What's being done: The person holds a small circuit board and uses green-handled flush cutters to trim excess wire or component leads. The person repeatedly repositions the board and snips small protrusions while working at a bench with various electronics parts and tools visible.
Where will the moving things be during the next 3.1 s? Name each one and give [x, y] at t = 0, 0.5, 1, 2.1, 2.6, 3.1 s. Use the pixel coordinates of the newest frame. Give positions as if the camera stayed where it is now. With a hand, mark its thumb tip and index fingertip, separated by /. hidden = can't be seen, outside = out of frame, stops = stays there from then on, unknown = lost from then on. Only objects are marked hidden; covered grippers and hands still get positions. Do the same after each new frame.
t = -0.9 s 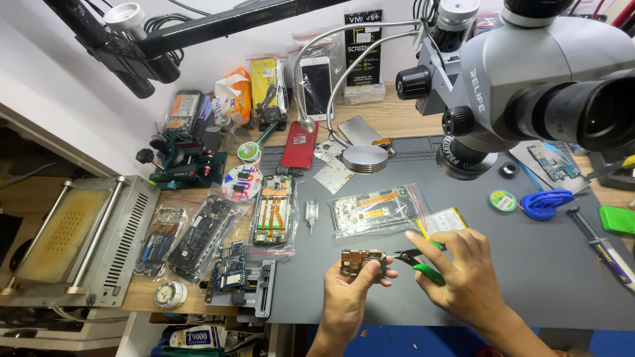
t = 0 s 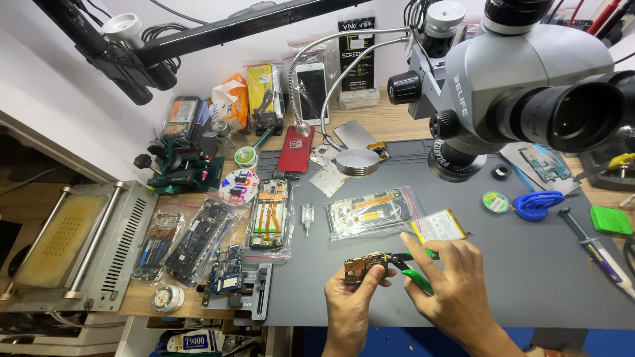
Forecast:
small circuit board: [365, 268] [369, 271] [369, 271] [378, 269] stops
left hand: [381, 267]/[384, 261] [383, 272]/[386, 262] [385, 269]/[383, 256] [392, 281]/[377, 242] [393, 281]/[381, 244] [394, 281]/[383, 245]
right hand: [409, 272]/[406, 239] [407, 272]/[403, 246] [414, 281]/[398, 245] [413, 281]/[401, 245] [411, 278]/[404, 243] [410, 276]/[404, 252]

